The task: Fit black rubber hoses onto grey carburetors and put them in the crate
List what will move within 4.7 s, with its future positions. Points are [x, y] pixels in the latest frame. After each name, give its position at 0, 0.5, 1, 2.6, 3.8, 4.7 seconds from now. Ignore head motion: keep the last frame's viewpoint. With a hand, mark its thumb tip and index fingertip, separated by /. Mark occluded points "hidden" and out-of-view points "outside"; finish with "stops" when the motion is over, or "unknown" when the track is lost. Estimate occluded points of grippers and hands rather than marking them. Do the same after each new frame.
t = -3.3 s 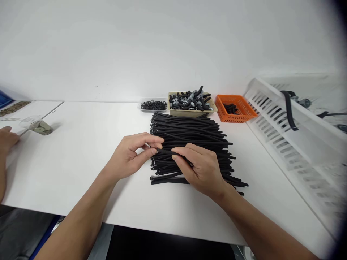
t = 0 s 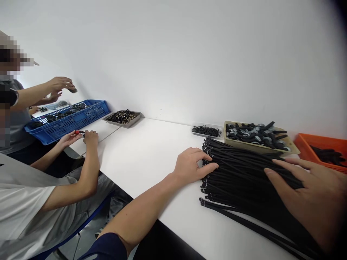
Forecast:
left hand: [219, 164]/[212, 162] [201, 146]/[199, 143] [207, 144]/[218, 147] [209, 146]/[219, 145] [193, 142]/[197, 141] [188, 163]/[195, 157]

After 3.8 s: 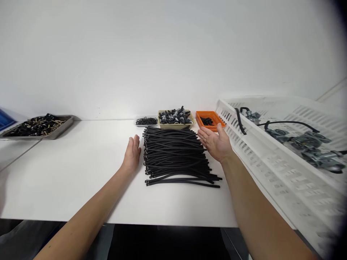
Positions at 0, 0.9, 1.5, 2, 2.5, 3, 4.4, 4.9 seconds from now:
pair of black rubber hoses: [182, 181] [182, 181] [178, 180] [177, 178] [176, 176] [175, 177] [178, 178] [179, 179]
left hand: [129, 136]/[137, 134] [124, 156]/[136, 148] [154, 186]/[153, 177] [155, 187]/[153, 183] [150, 185]/[151, 183] [150, 185]/[153, 182] [147, 188]/[143, 181] [148, 189]/[145, 181]
right hand: [219, 123]/[199, 126] [243, 165]/[219, 155] [205, 187]/[203, 179] [200, 183]/[198, 183] [198, 180]/[196, 182] [195, 179]/[191, 179] [205, 184]/[203, 180] [210, 184]/[210, 176]

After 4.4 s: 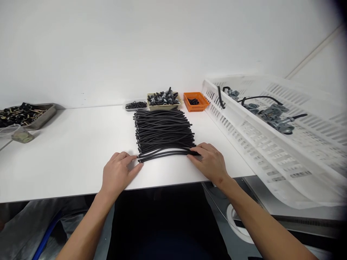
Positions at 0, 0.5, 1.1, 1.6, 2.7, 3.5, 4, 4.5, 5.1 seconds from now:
left hand: [140, 162]/[136, 158] [141, 162]/[138, 157] [141, 161]/[137, 157] [141, 161]/[138, 156] [129, 110]/[140, 111] [132, 112]/[137, 111] unknown
right hand: [190, 153]/[189, 150] [194, 153]/[194, 147] [196, 153]/[196, 151] [198, 152]/[196, 151] unknown

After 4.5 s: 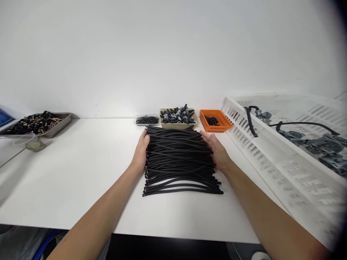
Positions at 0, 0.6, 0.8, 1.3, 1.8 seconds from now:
right hand: [211, 130]/[197, 132] [211, 129]/[202, 132] [212, 129]/[204, 133] [210, 128]/[203, 137] [211, 128]/[203, 136]

